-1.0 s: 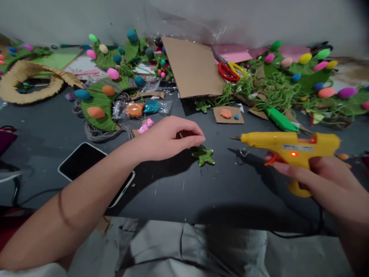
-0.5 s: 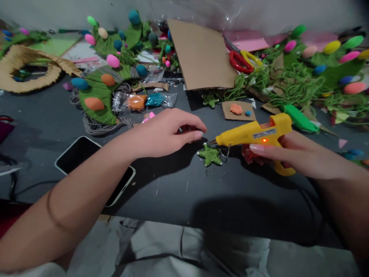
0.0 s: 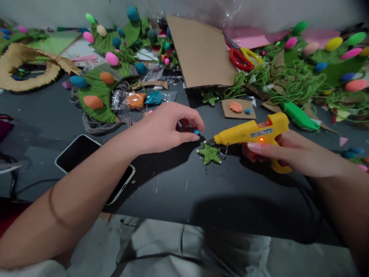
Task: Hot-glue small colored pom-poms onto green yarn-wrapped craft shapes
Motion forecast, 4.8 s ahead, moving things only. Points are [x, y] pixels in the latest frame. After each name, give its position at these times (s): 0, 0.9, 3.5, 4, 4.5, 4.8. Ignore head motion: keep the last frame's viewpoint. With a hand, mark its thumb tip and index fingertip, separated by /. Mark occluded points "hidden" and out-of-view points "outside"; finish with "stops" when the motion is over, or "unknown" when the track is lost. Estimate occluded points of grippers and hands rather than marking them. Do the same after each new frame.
left hand: [201, 138]/[200, 134] [207, 125]/[200, 132] [207, 130]/[204, 133] [207, 136]/[203, 134] [218, 133]/[206, 138] [221, 129]/[204, 144]
right hand: [245, 148]/[250, 157] [246, 155]/[248, 154] [287, 156]/[280, 141] [293, 163]/[285, 140] unknown

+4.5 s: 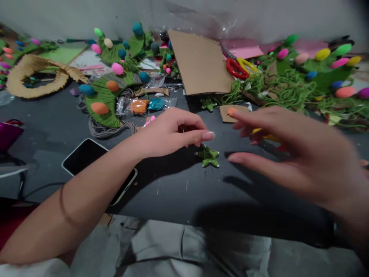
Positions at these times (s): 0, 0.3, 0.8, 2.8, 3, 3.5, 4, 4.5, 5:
small orange clay piece: [231, 112] [231, 112] [231, 112] [231, 112] [231, 111] [231, 109] [232, 107] [233, 104] [230, 107]
left hand: [216, 136]/[205, 142] [218, 133]/[203, 147] [192, 149]/[193, 146] [196, 152]/[197, 149] [197, 150]/[196, 147] [200, 146]/[197, 146] [200, 141]/[196, 144] stops

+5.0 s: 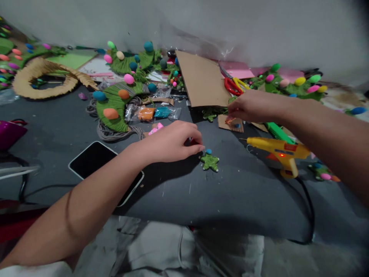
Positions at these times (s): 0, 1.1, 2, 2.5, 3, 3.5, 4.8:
small orange clay piece: [229, 120] [231, 116] [224, 131] [215, 152] [219, 146] [225, 149] hidden
left hand: [203, 148]/[199, 150] [203, 148]/[198, 150] [204, 148]/[198, 150] [202, 143]/[199, 145] [205, 144]/[202, 147] [207, 144]/[204, 148] [224, 151]/[216, 155]
right hand: [232, 114]/[232, 120] [234, 112]/[236, 111] [232, 105]/[244, 103] [217, 156]/[213, 154] [218, 151]/[212, 150] [216, 152]/[217, 150] [215, 150]/[212, 146]

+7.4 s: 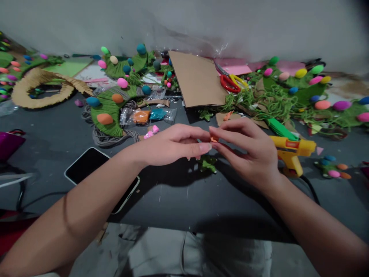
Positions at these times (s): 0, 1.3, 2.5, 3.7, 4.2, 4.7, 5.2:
small orange clay piece: [213, 140] hidden [218, 151] hidden hidden [212, 137] [213, 148]
left hand: [215, 148]/[218, 151] [202, 132]/[206, 132] [203, 134]/[208, 133] [219, 154]/[218, 157] [217, 153]/[212, 155] [211, 132]/[212, 144] [216, 147]/[211, 158]
right hand: [215, 143]/[207, 135] [221, 149]/[212, 145] [215, 155]/[215, 153] [211, 153]/[208, 150] [211, 151]/[205, 149] [221, 141]/[217, 136] [211, 152]/[206, 138]

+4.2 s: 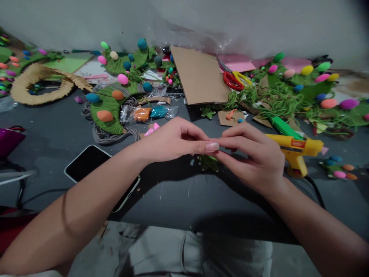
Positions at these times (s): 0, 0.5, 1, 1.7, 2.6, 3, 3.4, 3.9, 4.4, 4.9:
small orange clay piece: hidden [214, 136] [216, 147] [216, 140] hidden hidden hidden hidden [221, 148] hidden
left hand: [220, 152]/[214, 153] [214, 130]/[214, 142] [218, 146]/[213, 157] [215, 139]/[208, 151] [216, 127]/[217, 113] [206, 124]/[209, 115] [205, 127]/[208, 117] [206, 128]/[208, 119] [207, 129]/[209, 121] [206, 131]/[210, 124]
right hand: [213, 150]/[208, 148] [224, 139]/[220, 134] [214, 151]/[208, 137] [220, 143]/[218, 140] [224, 141]/[225, 148] [227, 143]/[215, 135] [227, 143]/[212, 135] [225, 146]/[213, 141] [218, 152]/[218, 152] [220, 152]/[213, 147]

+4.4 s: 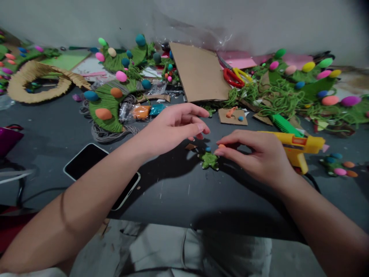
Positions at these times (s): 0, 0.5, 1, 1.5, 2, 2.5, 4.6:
yellow hot glue gun: [293, 145] [293, 145] [293, 145] [293, 145] [293, 145] [293, 145] [286, 145]
small orange clay piece: [221, 146] hidden hidden hidden [214, 134] hidden hidden
left hand: [207, 127]/[209, 119] [206, 129]/[210, 121] [206, 133]/[208, 125] [211, 145]/[214, 133] [214, 140]/[225, 124] [185, 85]/[213, 109] [215, 134]/[208, 151]
right hand: [218, 150]/[218, 150] [220, 150]/[213, 145] [216, 152]/[214, 152] [215, 156]/[216, 149] [216, 145]/[209, 128] [206, 153]/[204, 119] [276, 165]/[286, 153]

